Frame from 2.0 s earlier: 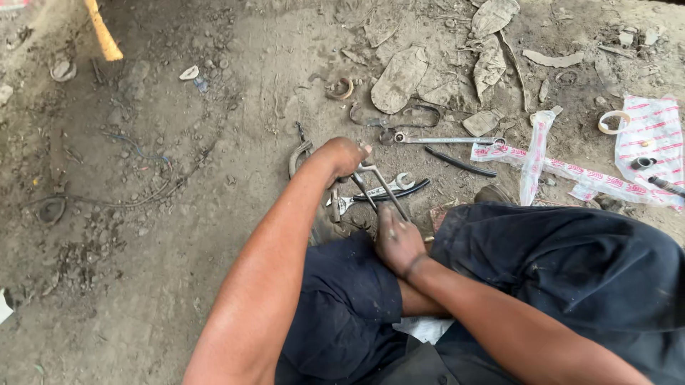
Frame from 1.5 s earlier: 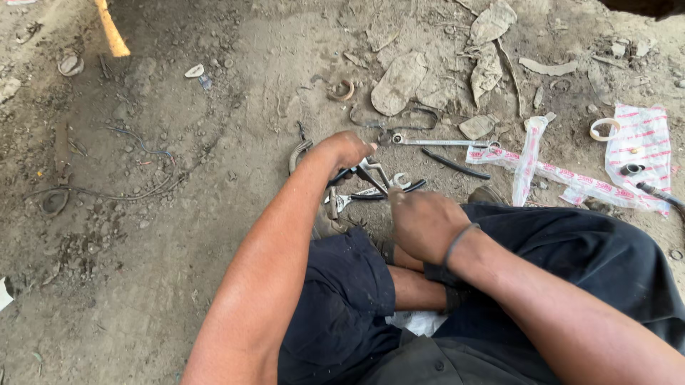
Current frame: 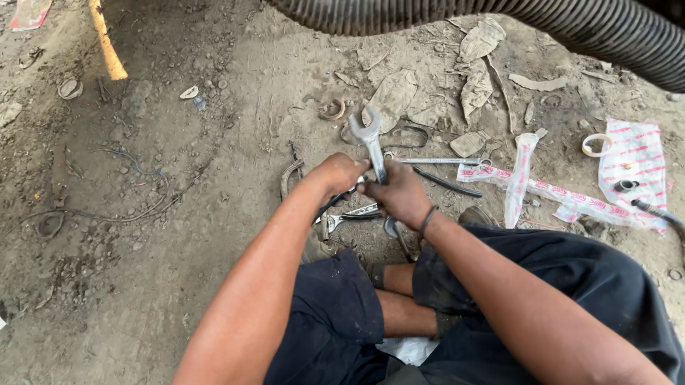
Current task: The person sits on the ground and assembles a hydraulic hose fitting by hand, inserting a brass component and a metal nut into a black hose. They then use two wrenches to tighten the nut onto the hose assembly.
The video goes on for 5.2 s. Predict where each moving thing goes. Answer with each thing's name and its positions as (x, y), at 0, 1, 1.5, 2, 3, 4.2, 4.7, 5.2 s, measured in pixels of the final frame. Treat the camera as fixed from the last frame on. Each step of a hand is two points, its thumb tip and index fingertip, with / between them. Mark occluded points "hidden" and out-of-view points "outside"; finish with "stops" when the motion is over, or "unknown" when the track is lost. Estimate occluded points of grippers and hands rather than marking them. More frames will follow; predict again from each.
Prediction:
black hose with brass elbow and steel nut: (334, 201) (318, 230) (318, 232) (318, 237) (312, 229) (321, 233) (319, 223) (317, 220)
large silver open-end wrench: (380, 173) (380, 207) (381, 209) (409, 204) (383, 237) (393, 235) (385, 239) (371, 236)
dark offset ring spanner: (398, 235) (383, 228) (385, 229) (381, 229) (376, 223) (385, 234) (378, 223) (378, 222)
left hand: (371, 161)/(357, 178) (340, 204)/(351, 185) (337, 201)/(353, 187) (334, 180)/(349, 190) (337, 188)/(347, 191) (345, 186)/(355, 189) (352, 189)/(355, 188) (347, 176)/(348, 180)
right hand: (360, 188)/(367, 176) (363, 210)/(378, 220) (365, 210)/(377, 220) (418, 211)/(424, 214) (391, 254)/(396, 243) (408, 252)/(413, 243) (397, 259)/(402, 246) (377, 247)/(382, 243)

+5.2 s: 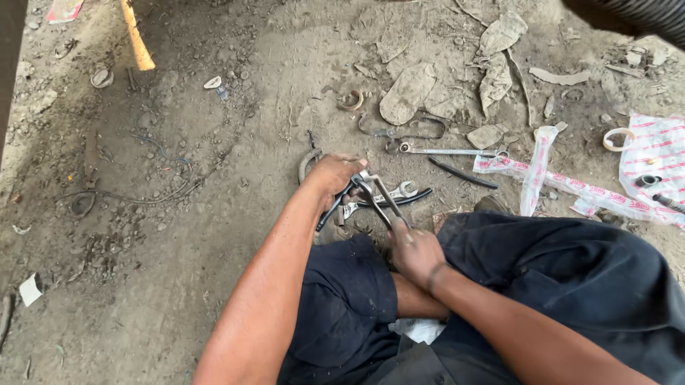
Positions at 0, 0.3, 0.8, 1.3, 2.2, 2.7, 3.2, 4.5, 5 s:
large silver open-end wrench: (386, 221) (405, 221) (394, 210) (389, 224) (394, 214) (394, 217) (386, 223) (395, 216) (386, 216)
dark offset ring spanner: (394, 207) (396, 213) (385, 196) (401, 210) (390, 199) (390, 205) (391, 208) (389, 200) (393, 201)
left hand: (365, 162)/(366, 167) (364, 167)/(362, 174) (367, 169)/(367, 176) (377, 172)/(378, 174) (371, 172)/(373, 174) (366, 172)/(366, 177) (365, 169)/(365, 170) (368, 168)/(367, 174) (373, 165)/(371, 170)
right hand: (392, 232)/(397, 229) (420, 239)/(424, 228) (402, 217)/(411, 219) (389, 230)/(391, 221) (408, 227)/(412, 221) (414, 240)/(416, 231) (404, 241)/(403, 229) (405, 228)/(406, 220) (387, 226)/(394, 224)

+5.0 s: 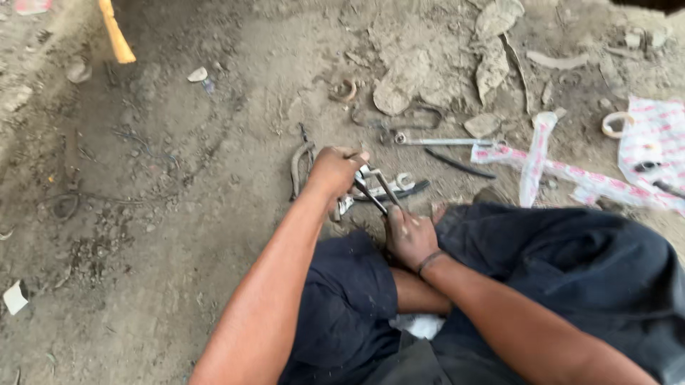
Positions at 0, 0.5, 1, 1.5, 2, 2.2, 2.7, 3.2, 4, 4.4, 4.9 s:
large silver open-end wrench: (383, 211) (408, 217) (398, 210) (396, 212) (384, 216) (378, 212) (400, 215) (391, 210) (375, 212) (394, 220) (401, 212)
dark offset ring spanner: (391, 195) (395, 201) (389, 196) (388, 196) (389, 200) (384, 196) (388, 200) (383, 196) (378, 201) (387, 205) (390, 213)
left hand: (368, 158)/(366, 163) (367, 157)/(365, 169) (366, 160)/(365, 166) (364, 163)/(361, 170) (360, 161)/(352, 168) (357, 157)/(350, 167) (360, 156)/(355, 163) (360, 158)/(356, 167) (346, 160)/(346, 169) (348, 167)/(351, 167) (349, 172)/(353, 176)
right hand: (385, 221)/(392, 219) (420, 236)/(429, 229) (408, 221)/(413, 219) (410, 229)/(415, 224) (395, 224)/(396, 221) (387, 223)/(392, 220) (414, 227)/(419, 223) (396, 218)/(403, 216) (383, 219)/(387, 218) (408, 237)/(417, 234) (422, 229)/(425, 223)

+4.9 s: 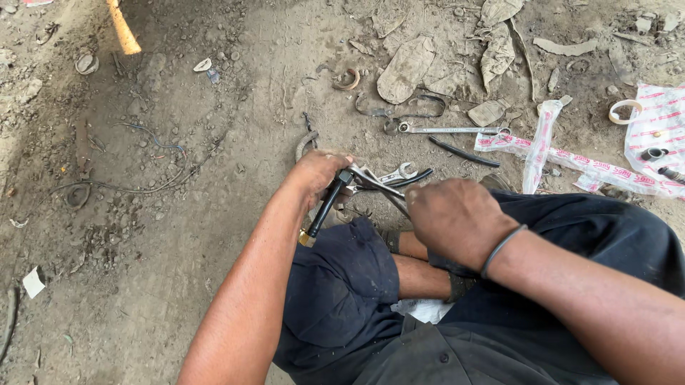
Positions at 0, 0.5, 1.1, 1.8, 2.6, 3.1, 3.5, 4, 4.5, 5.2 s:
black hose with brass elbow and steel nut: (325, 205) (323, 218) (323, 217) (351, 217) (344, 207) (335, 195) (326, 191) (328, 194) (319, 194) (329, 199)
large silver open-end wrench: (401, 198) (383, 206) (393, 207) (430, 206) (417, 209) (404, 207) (388, 190) (392, 204) (383, 204) (386, 202)
dark offset ring spanner: (392, 200) (378, 193) (387, 199) (410, 207) (408, 202) (403, 196) (383, 177) (392, 190) (385, 185) (383, 180)
left hand: (351, 160)/(355, 163) (345, 170)/(348, 173) (350, 170)/(361, 175) (372, 169)/(391, 153) (360, 149)/(369, 165) (353, 140)/(361, 155) (339, 138)/(346, 147) (346, 149)/(363, 160) (340, 152)/(355, 162) (341, 146)/(355, 153)
right hand: (422, 214)/(425, 209) (399, 226)/(406, 221) (414, 224)/(409, 212) (441, 224)/(436, 205) (423, 224)/(431, 219) (419, 231)/(424, 225) (394, 202)/(404, 198) (391, 206)/(410, 188) (387, 207)/(394, 197) (387, 213)/(391, 202)

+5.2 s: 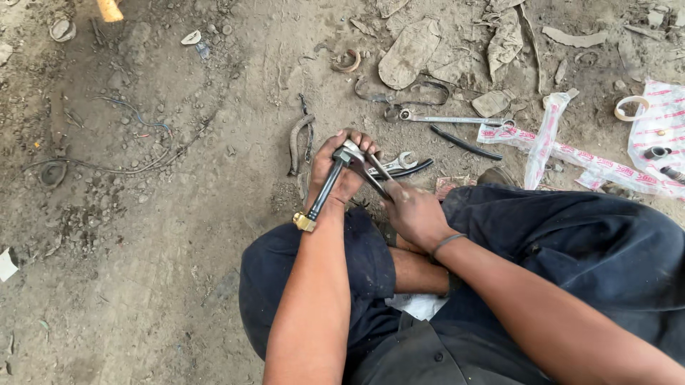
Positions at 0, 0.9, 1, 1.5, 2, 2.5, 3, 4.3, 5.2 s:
large silver open-end wrench: (384, 194) (403, 188) (403, 187) (398, 193) (390, 190) (382, 193) (382, 201) (398, 203) (396, 192)
dark offset ring spanner: (383, 171) (397, 189) (399, 189) (391, 178) (385, 176) (381, 175) (379, 177) (381, 175) (387, 173)
left hand: (340, 132)/(354, 141) (345, 126)/(361, 142) (342, 121)/(359, 139) (331, 120)/(363, 146) (338, 126)/(351, 139) (337, 129)/(349, 142) (333, 131)/(342, 141) (337, 133)/(351, 143) (342, 124)/(366, 147)
right hand: (385, 205)/(389, 194) (414, 203)/(419, 195) (413, 201)/(419, 192) (415, 211)/(418, 203) (396, 204)/(411, 199) (393, 214)/(402, 208) (381, 209)/(392, 174) (392, 206)/(393, 198) (410, 199)/(408, 187)

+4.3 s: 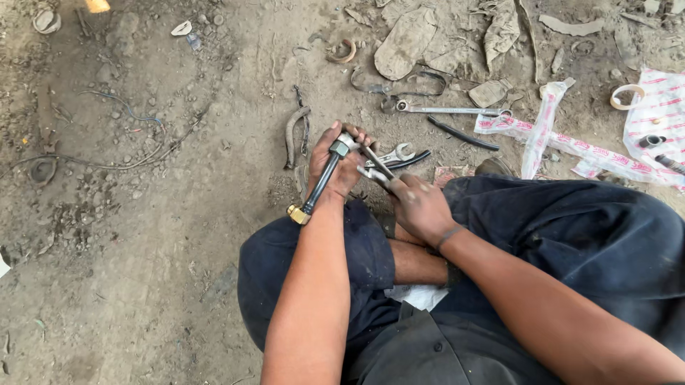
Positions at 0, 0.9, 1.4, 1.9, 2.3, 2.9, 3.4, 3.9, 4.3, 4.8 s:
black hose with brass elbow and steel nut: (322, 181) (330, 182) (330, 163) (347, 139) (399, 99) (410, 99) (383, 117) (366, 126) (366, 129) (362, 134)
large silver open-end wrench: (397, 194) (396, 183) (404, 183) (419, 181) (432, 175) (426, 179) (412, 193) (390, 201) (392, 206) (386, 211)
dark offset ring spanner: (380, 166) (386, 163) (400, 167) (415, 171) (443, 167) (455, 157) (437, 177) (413, 182) (412, 186) (421, 190)
left hand: (334, 123)/(349, 134) (340, 115)/(365, 137) (357, 129)/(383, 123) (424, 137)/(411, 120) (448, 137)/(442, 132) (451, 141)/(433, 87) (433, 148)/(421, 102) (418, 153)/(405, 113) (416, 155)/(401, 123) (405, 157)/(391, 126)
right hand: (391, 197)/(392, 189) (410, 189)/(408, 177) (414, 204)/(421, 191) (410, 205)/(428, 175) (446, 121)/(442, 88) (453, 131)/(456, 93) (434, 151)/(435, 122) (412, 160)/(407, 145) (415, 163)/(406, 146) (414, 165)/(406, 140)

